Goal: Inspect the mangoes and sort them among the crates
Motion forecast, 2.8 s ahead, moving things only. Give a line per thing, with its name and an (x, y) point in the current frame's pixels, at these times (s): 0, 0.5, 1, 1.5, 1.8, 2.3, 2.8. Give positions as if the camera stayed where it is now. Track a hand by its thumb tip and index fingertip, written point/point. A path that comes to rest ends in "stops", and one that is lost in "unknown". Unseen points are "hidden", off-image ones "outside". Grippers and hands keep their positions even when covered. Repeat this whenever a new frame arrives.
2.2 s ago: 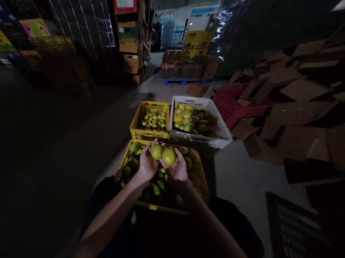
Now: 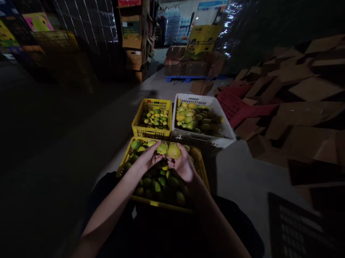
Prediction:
large yellow-green mango: (174, 150) (178, 145) (177, 142) (173, 145) (174, 147) (176, 145) (180, 153)
small green mango: (162, 148) (163, 143) (162, 139) (159, 141) (162, 141) (161, 144) (157, 145)
left hand: (162, 141)/(163, 145) (168, 148)/(163, 136) (161, 142)/(156, 136) (165, 142)/(161, 139) (167, 143)/(164, 140) (162, 140)/(162, 141) (157, 133)/(164, 142)
right hand: (175, 141)/(171, 150) (169, 149)/(180, 141) (177, 149)/(180, 139) (171, 148)/(173, 143) (171, 150)/(174, 146) (177, 145)/(178, 143) (183, 140)/(176, 145)

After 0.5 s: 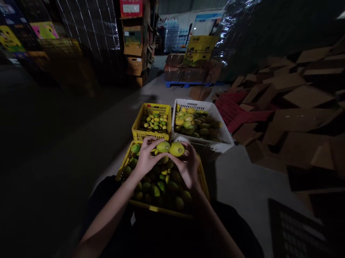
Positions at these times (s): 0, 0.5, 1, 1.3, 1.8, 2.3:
large yellow-green mango: (177, 149) (176, 146) (172, 149) (174, 151) (175, 150) (179, 157)
left hand: (168, 152)/(163, 140) (161, 146)/(156, 140) (165, 147)/(160, 143) (167, 147)/(163, 144) (162, 144)/(162, 145) (156, 137)/(163, 146)
right hand: (169, 153)/(179, 145) (176, 153)/(179, 144) (170, 152)/(172, 148) (170, 154)/(173, 150) (176, 149)/(177, 147) (182, 145)/(175, 149)

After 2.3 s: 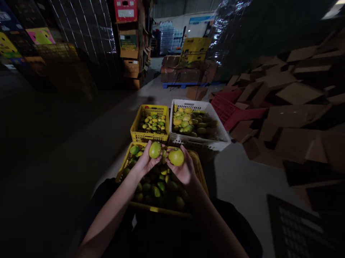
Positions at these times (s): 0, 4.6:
left hand: (154, 138)/(161, 146) (156, 158)/(158, 153)
right hand: (179, 144)/(172, 149) (196, 140)/(193, 141)

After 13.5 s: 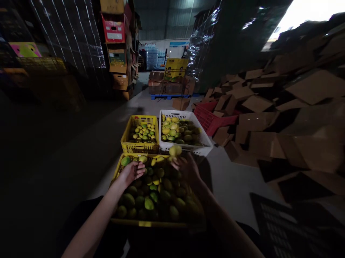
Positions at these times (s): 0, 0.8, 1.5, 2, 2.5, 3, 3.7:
plump green mango: hidden hidden hidden (152, 179) (171, 165) (178, 154) (163, 158)
oval yellow mango: hidden hidden hidden hidden hidden (152, 164) (145, 153)
left hand: (139, 164)/(141, 163) (146, 192)/(140, 190) (148, 198)/(142, 189) (149, 166)/(146, 167) (143, 194)/(144, 196) (156, 169)/(153, 165) (144, 151)/(142, 152)
right hand: (187, 154)/(184, 153) (170, 166)/(168, 162) (164, 166)/(163, 163) (152, 167)/(148, 169) (171, 159)/(171, 158) (183, 149)/(176, 151) (161, 161)/(164, 157)

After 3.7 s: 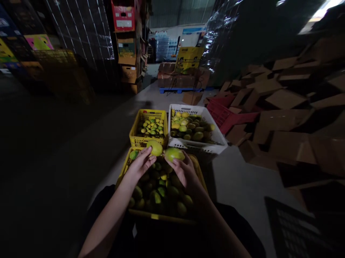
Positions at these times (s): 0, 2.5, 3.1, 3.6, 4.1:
plump green mango: (175, 155) (174, 171) (164, 158) (157, 160) (150, 157)
oval yellow mango: (155, 148) (156, 170) (158, 166) (162, 167) (170, 156)
left hand: (154, 147)/(152, 148) (162, 158)/(164, 160) (156, 149)/(161, 151) (155, 148)/(160, 154) (148, 146)/(153, 152)
right hand: (174, 159)/(176, 154) (171, 157)/(170, 165) (159, 161)/(163, 150) (164, 159)/(164, 155) (171, 154)/(172, 153)

